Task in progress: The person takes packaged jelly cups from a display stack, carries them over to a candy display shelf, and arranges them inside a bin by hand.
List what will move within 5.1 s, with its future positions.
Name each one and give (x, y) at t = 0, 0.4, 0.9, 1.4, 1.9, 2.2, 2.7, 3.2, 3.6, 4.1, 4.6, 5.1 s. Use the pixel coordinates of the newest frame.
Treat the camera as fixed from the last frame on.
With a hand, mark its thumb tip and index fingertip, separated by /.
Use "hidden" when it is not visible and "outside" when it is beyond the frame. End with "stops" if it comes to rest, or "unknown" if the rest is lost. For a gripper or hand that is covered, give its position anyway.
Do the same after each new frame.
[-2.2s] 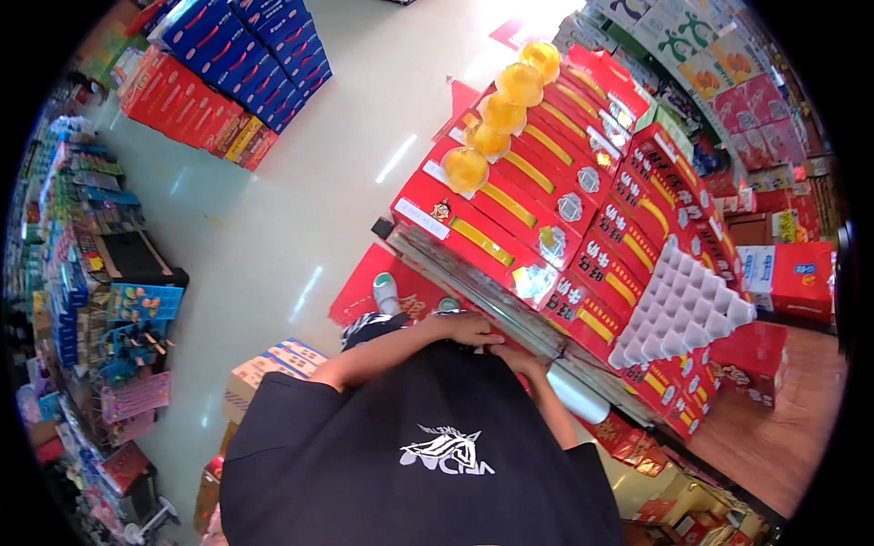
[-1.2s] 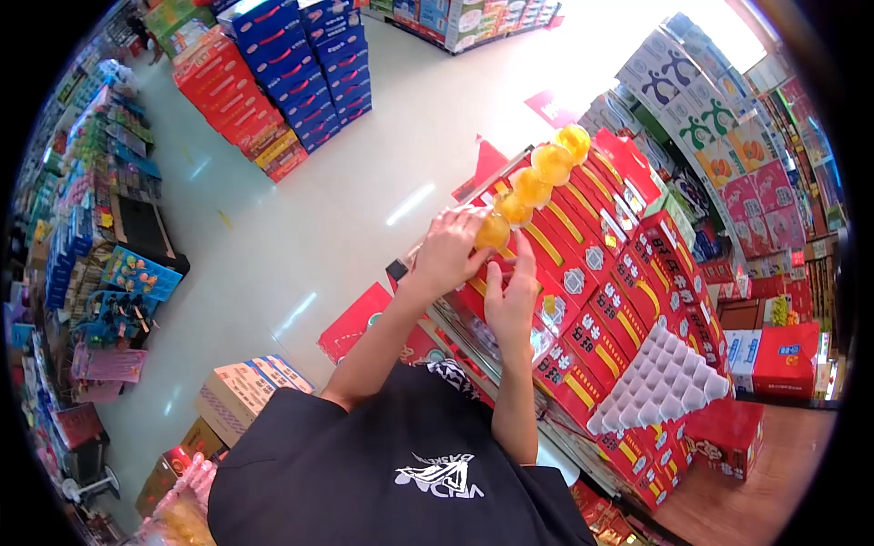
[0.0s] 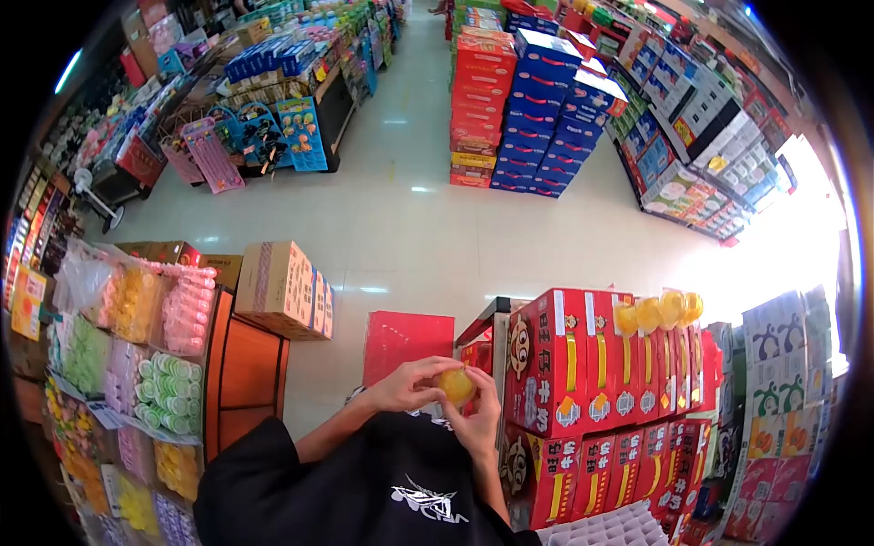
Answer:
yellow jelly cup: (456, 386) (384, 402) (294, 416) (249, 429) (233, 417) (207, 403) (174, 410) (169, 455) (167, 469) (167, 460) stops
left hand: (445, 398)/(460, 366) (356, 418)/(361, 383) (264, 439)/(256, 408) (229, 451)/(216, 428) (214, 431)/(203, 411) (192, 415)/(185, 398) (155, 414)/(157, 407) (156, 458)/(158, 452) (162, 473)/(159, 470) (168, 465)/(158, 461) stops
right hand: (441, 398)/(467, 371) (359, 417)/(372, 385) (276, 437)/(276, 410) (241, 448)/(231, 427) (226, 431)/(225, 408) (200, 415)/(196, 394) (172, 415)/(165, 401) (164, 452)/(163, 446) (162, 464)/(163, 460) (166, 456)/(169, 453) (168, 454)/(171, 450) (176, 459)/(173, 450)

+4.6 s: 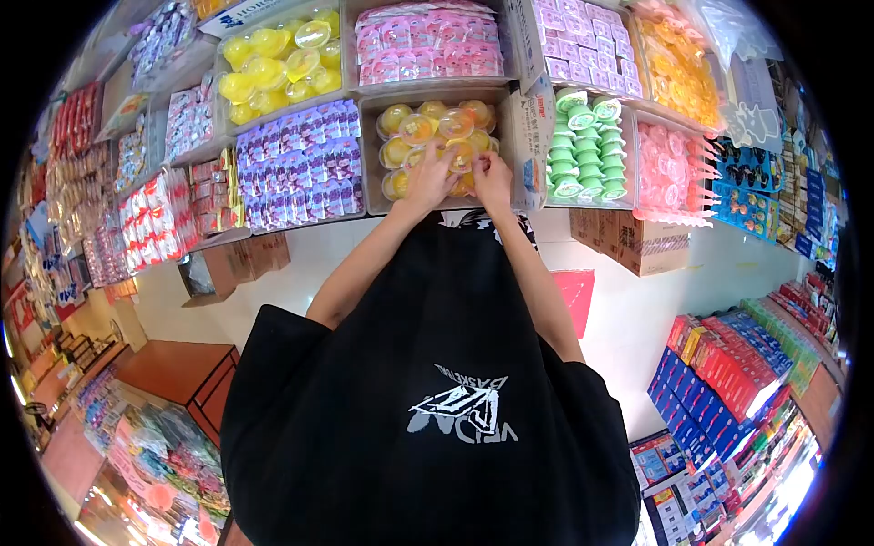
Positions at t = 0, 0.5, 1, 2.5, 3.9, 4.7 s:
left hand: (460, 175)/(456, 146) (458, 170)/(454, 147) (465, 171)/(464, 147) (507, 262)/(511, 251) (561, 242)/(567, 262) (615, 357)/(603, 353)
right hand: (473, 159)/(478, 157) (470, 174)/(480, 160) (469, 188)/(482, 162) (514, 275)/(518, 258) (534, 418)/(541, 412) (599, 386)/(608, 384)

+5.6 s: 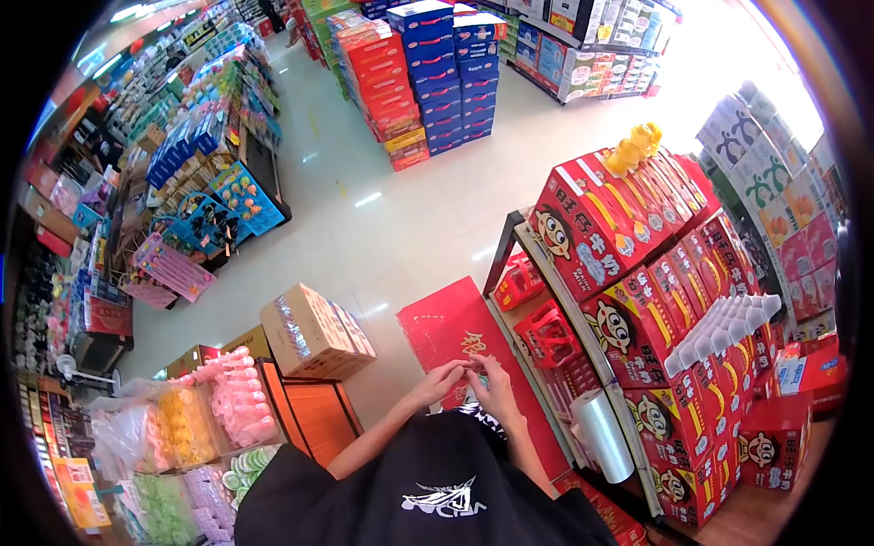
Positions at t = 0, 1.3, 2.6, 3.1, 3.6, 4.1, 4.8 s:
yellow jelly cup: (640, 139) (640, 139) (637, 134) (641, 139) (635, 151) (596, 190) (507, 318)
left hand: (460, 369)/(471, 364) (630, 144)/(616, 120) (638, 139)/(628, 117) (640, 143)/(634, 121) (625, 142)/(627, 128) (600, 208)/(589, 170) (517, 343)/(488, 299)
right hand: (470, 373)/(472, 355) (642, 150)/(659, 142) (637, 144)/(655, 135) (641, 153)/(661, 139) (632, 163)/(648, 133) (608, 208)/(604, 157) (526, 326)/(490, 283)

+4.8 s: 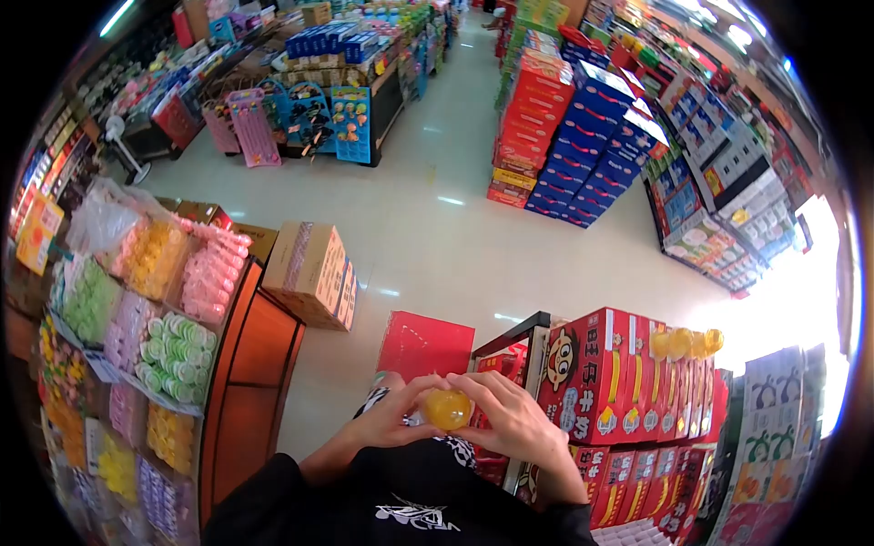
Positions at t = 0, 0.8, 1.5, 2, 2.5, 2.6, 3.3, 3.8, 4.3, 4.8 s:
yellow jelly cup: (448, 408) (289, 441) (219, 472) (207, 474) (183, 448) (179, 442) (150, 440) (147, 441) (145, 434) (146, 444)
left hand: (439, 434)/(446, 380) (299, 466)/(298, 420) (234, 488)/(219, 451) (224, 485)/(208, 460) (188, 454)/(185, 434) (182, 447)/(176, 429) (157, 444)/(147, 436) (153, 444)/(148, 442) stops
right hand: (455, 430)/(453, 373) (305, 461)/(302, 419) (239, 482)/(218, 448) (223, 482)/(203, 456) (197, 455)/(184, 432) (194, 450)/(182, 428) (161, 445)/(147, 432) (156, 446)/(147, 432) (155, 435)/(144, 423) (156, 443)/(146, 434)

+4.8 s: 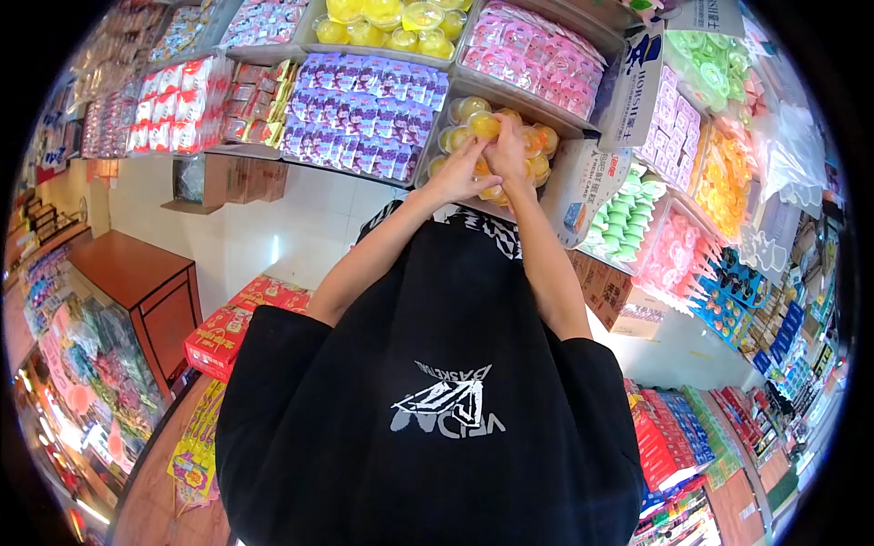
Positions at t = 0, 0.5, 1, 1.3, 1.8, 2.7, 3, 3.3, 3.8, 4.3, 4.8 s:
left hand: (499, 183)/(486, 137) (497, 180)/(483, 138) (495, 181)/(483, 137) (523, 149)/(508, 88) (687, 396)/(778, 323) (615, 413)/(774, 189) (486, 464)/(608, 14) (432, 530)/(356, 501) outside (516, 489)/(537, 477) (502, 464)/(506, 461)
right hand: (481, 135)/(495, 115) (480, 138)/(493, 113) (503, 158)/(528, 132) (572, 218)/(589, 201) (703, 393)/(684, 349) (593, 487)/(645, 399) (541, 521)/(615, 428) (517, 541)/(604, 464) outside (497, 486)/(514, 464) (501, 476)/(511, 470)

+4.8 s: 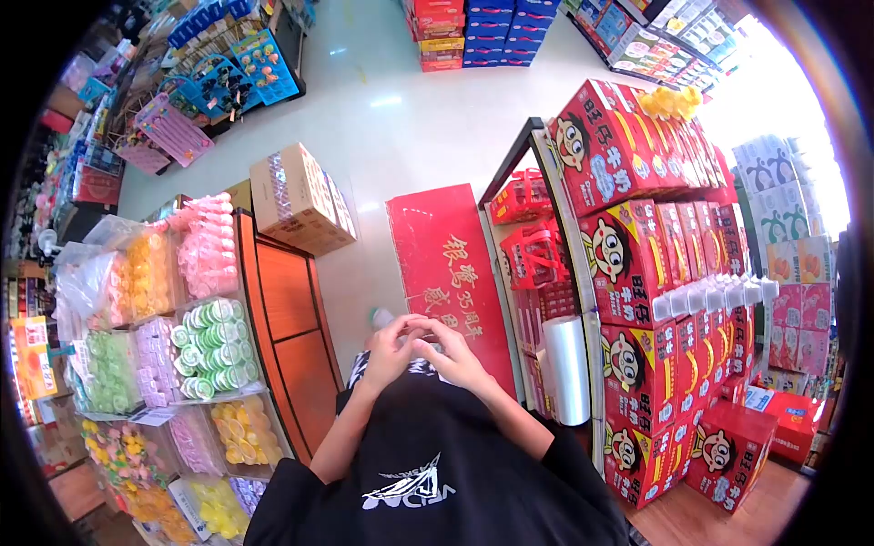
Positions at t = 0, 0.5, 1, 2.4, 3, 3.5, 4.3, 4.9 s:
yellow jelly cup: hidden hidden hidden (670, 96) (666, 94) (667, 92) (650, 83) (576, 98)
left hand: (419, 332)/(420, 319) (410, 253)/(412, 243) (415, 207)/(420, 203) (661, 97)/(662, 89) (666, 97)/(663, 87) (662, 95)/(660, 82) (636, 89)/(635, 73) (557, 133)/(566, 93)
right hand: (415, 346)/(410, 322) (398, 265)/(403, 243) (414, 210)/(424, 196) (658, 109)/(678, 105) (651, 108)/(673, 102) (649, 108)/(672, 95) (645, 93)/(663, 77) (578, 124)/(579, 79)

